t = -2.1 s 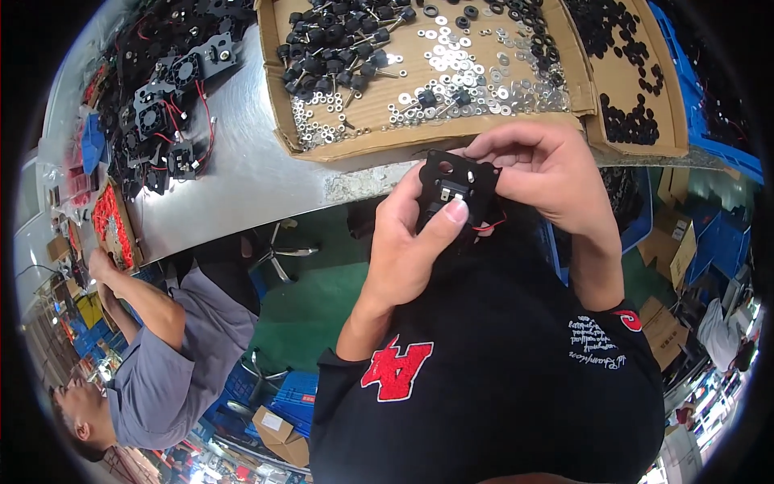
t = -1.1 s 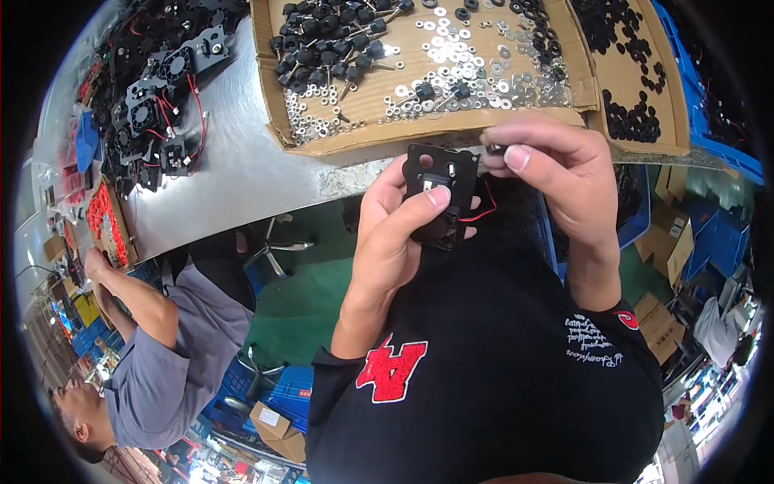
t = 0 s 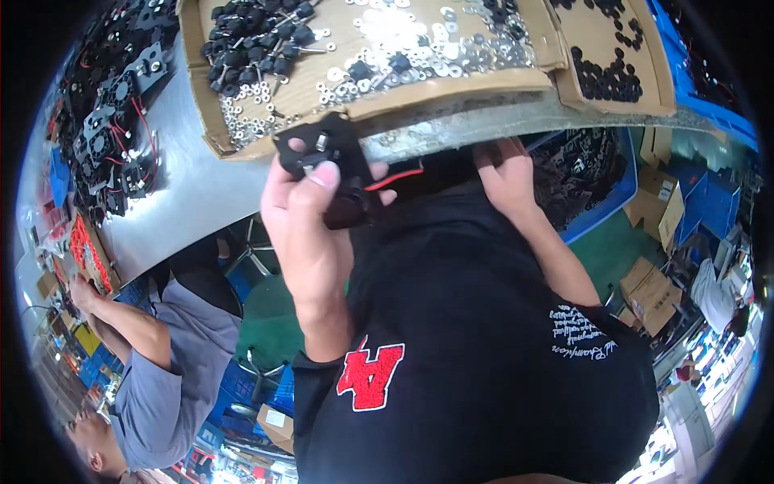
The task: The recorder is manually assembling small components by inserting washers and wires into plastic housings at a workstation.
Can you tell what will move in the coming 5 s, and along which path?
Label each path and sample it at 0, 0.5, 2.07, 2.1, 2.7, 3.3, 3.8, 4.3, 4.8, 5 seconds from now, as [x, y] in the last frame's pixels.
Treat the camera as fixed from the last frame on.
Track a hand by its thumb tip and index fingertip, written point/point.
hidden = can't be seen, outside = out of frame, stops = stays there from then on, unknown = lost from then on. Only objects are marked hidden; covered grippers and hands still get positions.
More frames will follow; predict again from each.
black fan bracket assembly with red wire: [333, 169] [328, 200] [386, 198] [386, 198] [393, 186] [380, 187] [376, 186] [375, 190] [347, 189] [347, 184]
black rubber washer: hidden hidden [395, 174] [391, 174] [413, 170] [395, 164] [392, 166] [389, 168] [360, 159] [360, 153]
left hand: [323, 165]/[324, 135] [319, 195]/[319, 167] [380, 191]/[399, 158] [376, 195]/[398, 159] [418, 186]/[409, 154] [397, 179]/[395, 156] [393, 181]/[393, 156] [391, 187]/[391, 164] [363, 179]/[358, 154] [363, 175]/[360, 152]
right hand: [480, 151]/[484, 134] [452, 129]/[448, 113] [431, 176]/[400, 142] [431, 177]/[399, 147] [442, 161]/[417, 141] [422, 162]/[401, 132] [419, 165]/[397, 145] [442, 145]/[423, 118] [460, 14]/[472, 14] [432, 50]/[440, 46]

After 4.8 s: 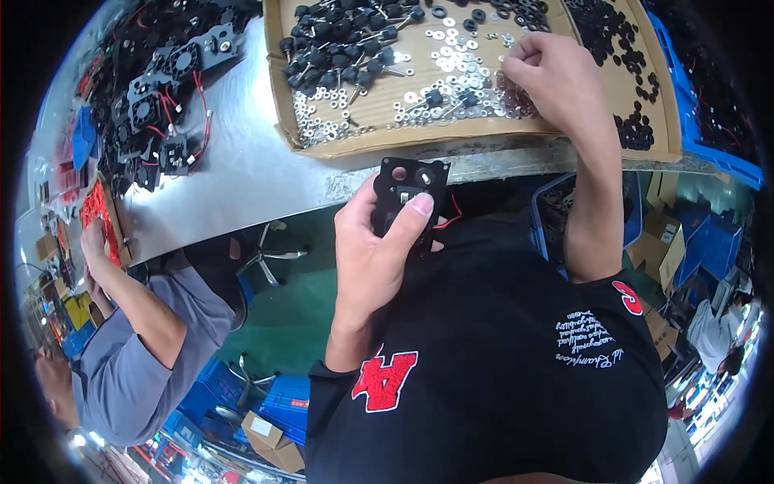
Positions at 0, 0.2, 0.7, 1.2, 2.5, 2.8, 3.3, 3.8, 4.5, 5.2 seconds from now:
black fan bracket assembly with red wire: [409, 202] [409, 197] [415, 196] [417, 191] [339, 219] [369, 213] [400, 201] [401, 195] [363, 214] [364, 216]
thin metal washer: hidden hidden [432, 170] [434, 165] [342, 192] [380, 184] hidden hidden hidden hidden
thin metal washer: hidden hidden hidden hidden hidden hidden [421, 170] [419, 167] [374, 184] hidden
left hand: [430, 194]/[419, 173] [430, 190]/[421, 171] [437, 185]/[432, 169] [438, 181]/[434, 167] [344, 213]/[335, 188] [382, 202]/[368, 178] [420, 191]/[409, 167] [421, 186]/[416, 168] [373, 202]/[375, 178] [357, 202]/[384, 182]
right hand: [513, 64]/[520, 64] [498, 95]/[501, 92] [452, 178]/[446, 163] [462, 170]/[454, 151] [518, 69]/[521, 62] [512, 85]/[511, 76] [447, 186]/[437, 167] [445, 174]/[430, 149] [432, 26]/[435, 22] [489, 85]/[470, 66]

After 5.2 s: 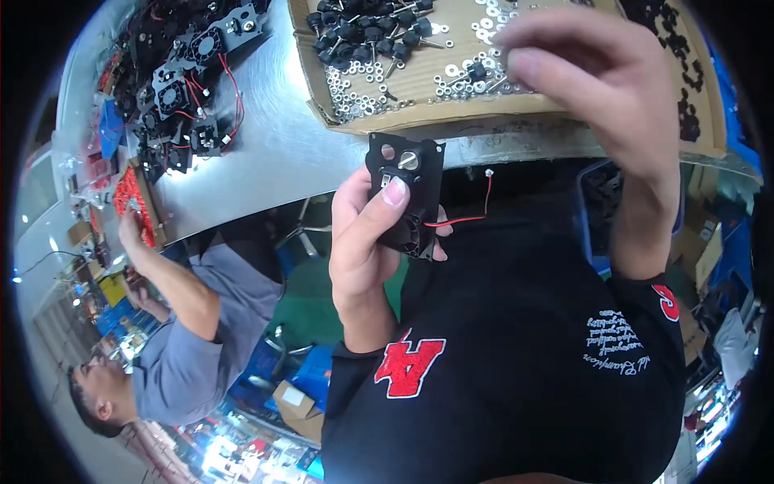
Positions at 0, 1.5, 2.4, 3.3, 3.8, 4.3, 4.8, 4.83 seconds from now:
black fan bracket assembly with red wire: [404, 194] [429, 146] [333, 239] [359, 271] [373, 272] [449, 261] [474, 214] [472, 208]
flat silver washer: [409, 161] [425, 106] [314, 225] [342, 258] [363, 254] [454, 239] [490, 189] [490, 182]
left hand: [396, 180]/[424, 158] [427, 125]/[428, 119] [315, 249]/[326, 191] [345, 272]/[342, 241] [363, 269]/[366, 249] [453, 260]/[454, 231] [491, 211]/[483, 184] [491, 204]/[483, 178]
right hand: [531, 57]/[508, 37] [624, 88]/[620, 62] [559, 148]/[546, 143] [572, 165]/[560, 164] [546, 159]/[535, 155] [593, 190]/[584, 176] [546, 204]/[537, 191] [542, 198]/[531, 184]

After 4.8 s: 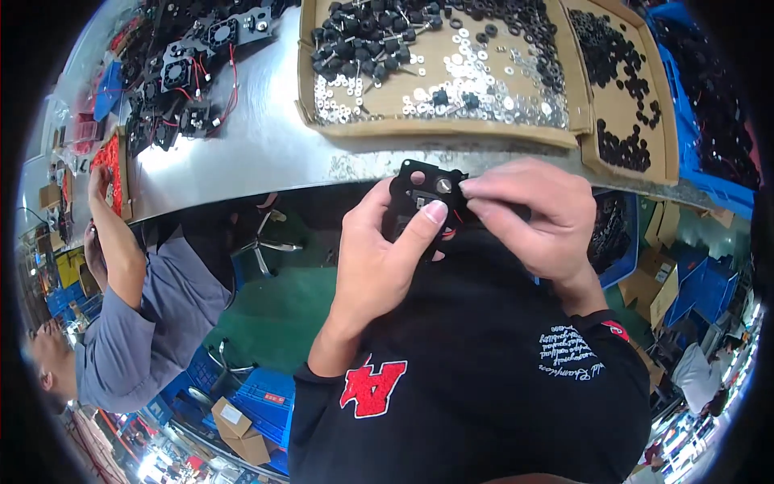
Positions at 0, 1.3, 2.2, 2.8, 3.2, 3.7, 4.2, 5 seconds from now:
black fan bracket assembly with red wire: [424, 207] [410, 125] [395, 117] [392, 116] [390, 133] [397, 152] [392, 152] [246, 80]
small silver nut: hidden [447, 115] [433, 104] [425, 97] [412, 113] hidden hidden hidden
left hand: [442, 202]/[438, 184] [438, 144]/[403, 102] [415, 138]/[386, 92] [419, 134]/[387, 92] [392, 126]/[423, 117] [357, 136]/[411, 133] [349, 136]/[410, 126] [248, 85]/[252, 78]
right hand: [490, 200]/[479, 184] [456, 121]/[458, 110] [431, 139]/[446, 101] [409, 107]/[442, 73] [485, 96]/[482, 60] [443, 132]/[423, 104] [441, 127]/[420, 104] [500, 148]/[497, 134]

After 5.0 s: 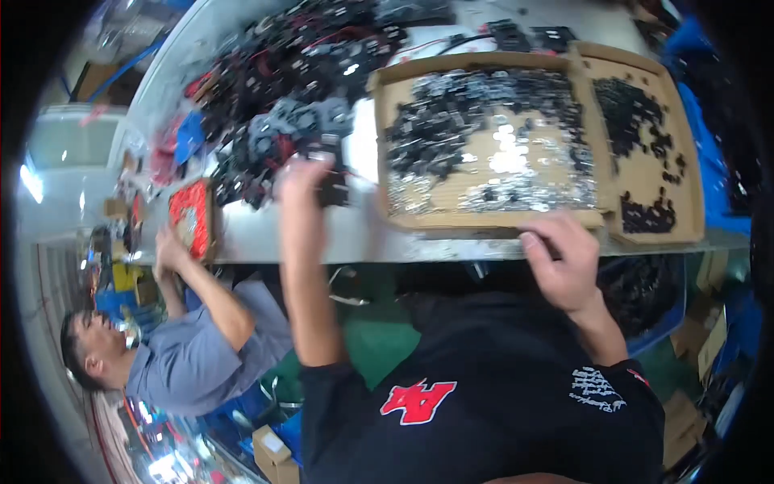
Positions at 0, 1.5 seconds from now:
black fan bracket assembly with red wire: [327, 173] [284, 198]
left hand: [328, 178]/[330, 170] [412, 232]/[386, 216]
right hand: [533, 236]/[530, 224] [705, 76]/[718, 84]

